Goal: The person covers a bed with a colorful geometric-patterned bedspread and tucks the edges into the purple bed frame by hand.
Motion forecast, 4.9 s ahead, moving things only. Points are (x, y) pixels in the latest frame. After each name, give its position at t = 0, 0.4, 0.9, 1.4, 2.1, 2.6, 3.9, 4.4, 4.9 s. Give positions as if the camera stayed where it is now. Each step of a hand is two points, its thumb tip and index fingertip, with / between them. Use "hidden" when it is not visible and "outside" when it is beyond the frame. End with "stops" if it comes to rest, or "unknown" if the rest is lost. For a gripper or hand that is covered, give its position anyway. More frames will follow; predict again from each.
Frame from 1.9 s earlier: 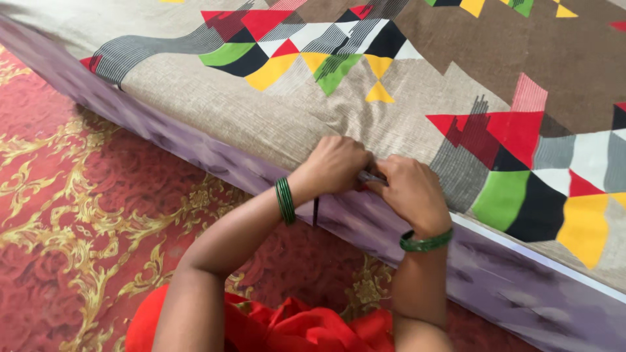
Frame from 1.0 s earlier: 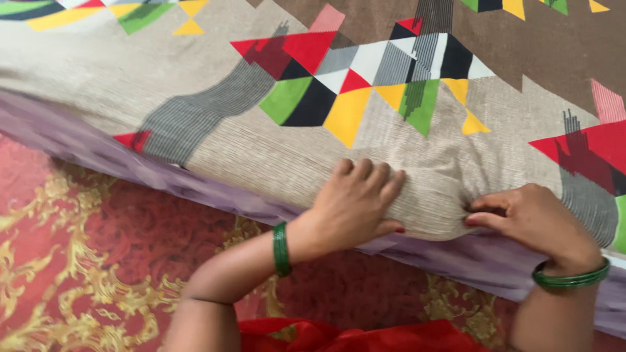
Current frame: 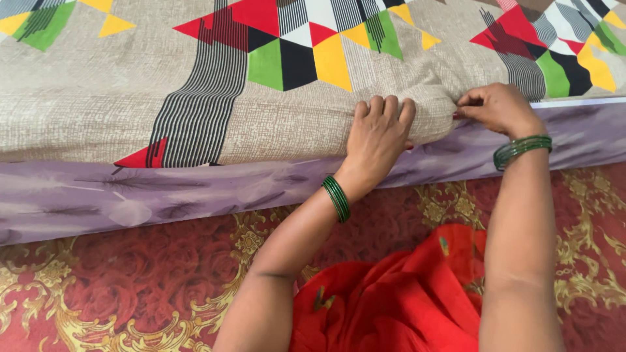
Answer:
colorful geometric-patterned bedspread: (328, 59) (331, 60) (296, 56) (265, 47) (272, 44) (278, 36) (271, 40) (264, 40) (246, 41)
left hand: (410, 146)/(407, 101) (402, 158)/(403, 111) (349, 159)/(343, 107) (307, 163)/(299, 113) (297, 148)/(287, 91) (293, 95)/(303, 72) (257, 97)/(263, 79) (292, 136)/(285, 69) (309, 142)/(310, 99)
right hand: (459, 114)/(461, 110) (451, 127)/(455, 121) (406, 128)/(407, 110) (338, 162)/(330, 111) (335, 141)/(328, 96) (331, 114)/(336, 70) (339, 123)/(341, 100) (338, 121)/(344, 108) (371, 124)/(372, 119)

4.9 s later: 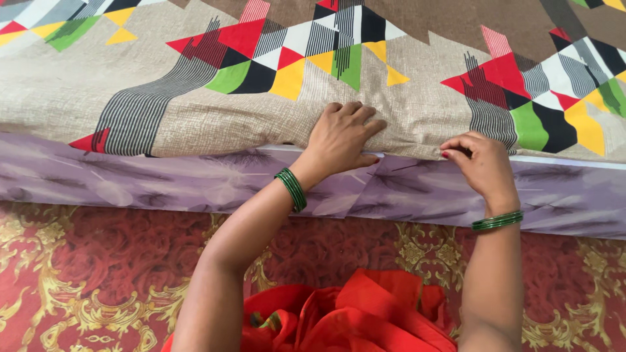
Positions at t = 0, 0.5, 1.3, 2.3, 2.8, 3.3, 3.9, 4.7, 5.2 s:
colorful geometric-patterned bedspread: (333, 66) (325, 64) (323, 66) (325, 65) (329, 69) (325, 65) (377, 69) (427, 71) (423, 69)
left hand: (377, 162)/(383, 122) (405, 173)/(405, 142) (413, 174)/(395, 148) (398, 156)/(395, 146) (399, 142)/(397, 134) (398, 147)/(398, 135) (349, 132)/(349, 97) (363, 142)/(364, 90) (360, 104)/(370, 80)
right hand: (443, 152)/(445, 147) (428, 149)/(437, 142) (435, 156)/(455, 154) (412, 155)/(421, 147) (401, 156)/(411, 145) (401, 151)/(410, 142) (444, 152)/(461, 146) (441, 146)/(457, 98) (436, 138)/(457, 98)

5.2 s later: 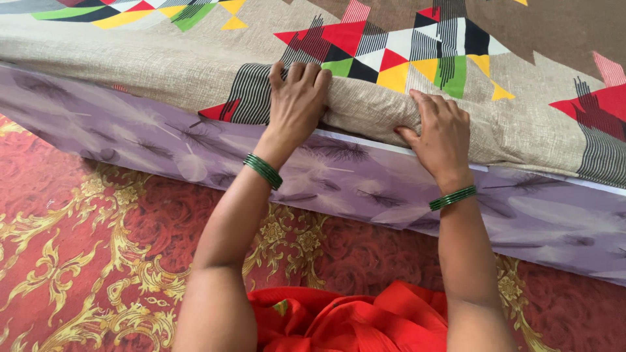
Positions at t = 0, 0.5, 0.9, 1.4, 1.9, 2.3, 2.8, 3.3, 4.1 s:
colorful geometric-patterned bedspread: (377, 66) (382, 64) (375, 69) (379, 69) (374, 70) (377, 77) (378, 78) (375, 72) (364, 75)
left hand: (319, 99)/(325, 75) (308, 118)/(322, 101) (346, 132)/(354, 76) (349, 112)/(361, 90) (362, 163)/(361, 105) (368, 169)/(363, 122) (372, 165)/(368, 119) (367, 157)/(358, 113) (357, 162)/(346, 117)
right hand: (394, 134)/(412, 95) (398, 147)/(406, 112) (428, 157)/(433, 109) (432, 144)/(429, 109) (394, 148)/(416, 116) (401, 148)/(424, 132) (366, 138)/(388, 122) (379, 136)/(394, 113) (428, 132)/(444, 127)

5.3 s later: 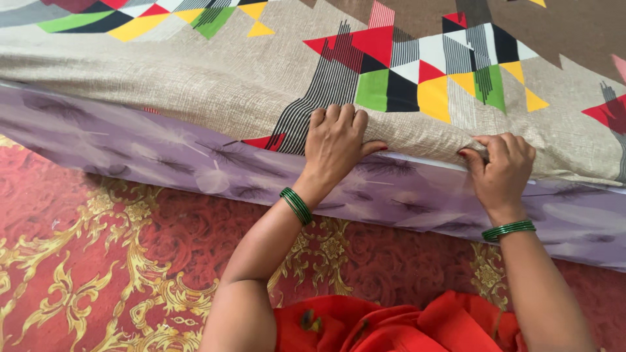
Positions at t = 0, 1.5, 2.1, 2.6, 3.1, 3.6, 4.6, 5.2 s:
colorful geometric-patterned bedspread: (377, 72) (456, 78) (397, 77) (354, 67) (326, 52) (306, 62) (305, 63) (296, 62)
left hand: (385, 145)/(354, 119) (396, 131)/(375, 117) (384, 143)/(363, 120) (381, 163)/(380, 127) (344, 135)/(317, 110) (341, 154)/(325, 103) (351, 164)/(329, 124) (350, 162)/(330, 117)
right hand: (456, 150)/(477, 143) (393, 155)/(410, 117) (374, 159)/(393, 126) (386, 161)/(404, 120) (422, 168)/(436, 125) (437, 160)/(441, 120) (436, 160)/(449, 128) (438, 154)/(452, 123)

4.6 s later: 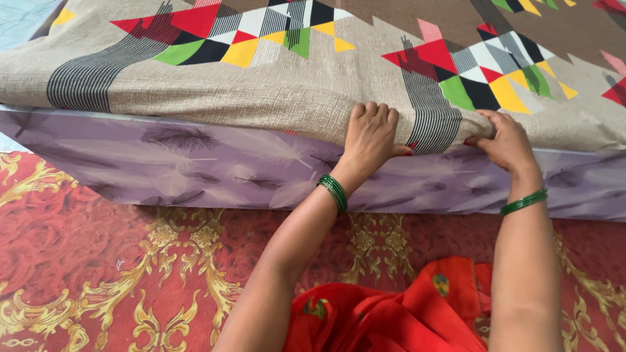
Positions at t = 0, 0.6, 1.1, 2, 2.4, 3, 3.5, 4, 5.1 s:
colorful geometric-patterned bedspread: (347, 66) (337, 66) (344, 66) (390, 67) (385, 67) (376, 64) stops
left hand: (411, 154)/(388, 120) (410, 152)/(389, 114) (409, 151)/(390, 116) (403, 123)/(391, 85) (383, 122)/(395, 89) (365, 125)/(370, 94) (373, 126)/(376, 99) (372, 124)/(375, 97) (339, 127)/(343, 81)
right hand: (468, 142)/(477, 114) (470, 138)/(477, 109) (470, 138)/(477, 105) (441, 125)/(453, 92) (430, 134)/(444, 99) (434, 134)/(441, 98) (435, 133)/(446, 107) (446, 135)/(455, 110) (418, 137)/(429, 102)

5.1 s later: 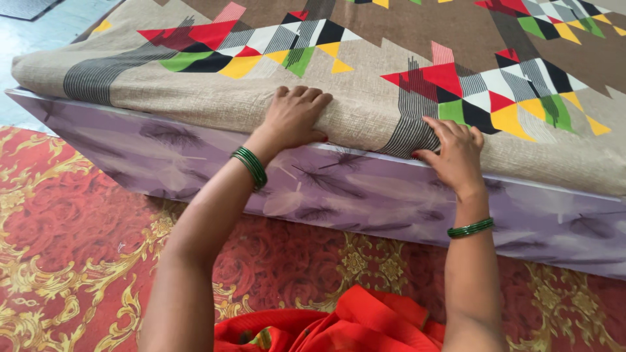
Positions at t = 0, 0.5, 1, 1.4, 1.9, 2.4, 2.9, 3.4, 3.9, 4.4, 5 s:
colorful geometric-patterned bedspread: (367, 78) (365, 75) (375, 76) (378, 75) (391, 85) (407, 88) (399, 91) (363, 84) (327, 71) (312, 72) (296, 73)
left hand: (324, 139)/(330, 94) (326, 136)/(326, 91) (335, 131)/(324, 97) (387, 122)/(368, 104) (385, 125)/(366, 110) (382, 119)/(361, 106) (382, 120)/(363, 106) (369, 148)/(366, 111) (274, 139)/(280, 86) (281, 135)/(275, 104) (282, 135)/(278, 105)
right hand: (411, 157)/(425, 120) (410, 153)/(425, 117) (376, 141)/(397, 114) (368, 138)/(390, 114) (414, 132)/(425, 123) (410, 134)/(425, 124) (412, 140)/(429, 125) (364, 142)/(378, 112) (339, 142)/(346, 105) (341, 148)/(346, 113) (347, 142)/(349, 111)

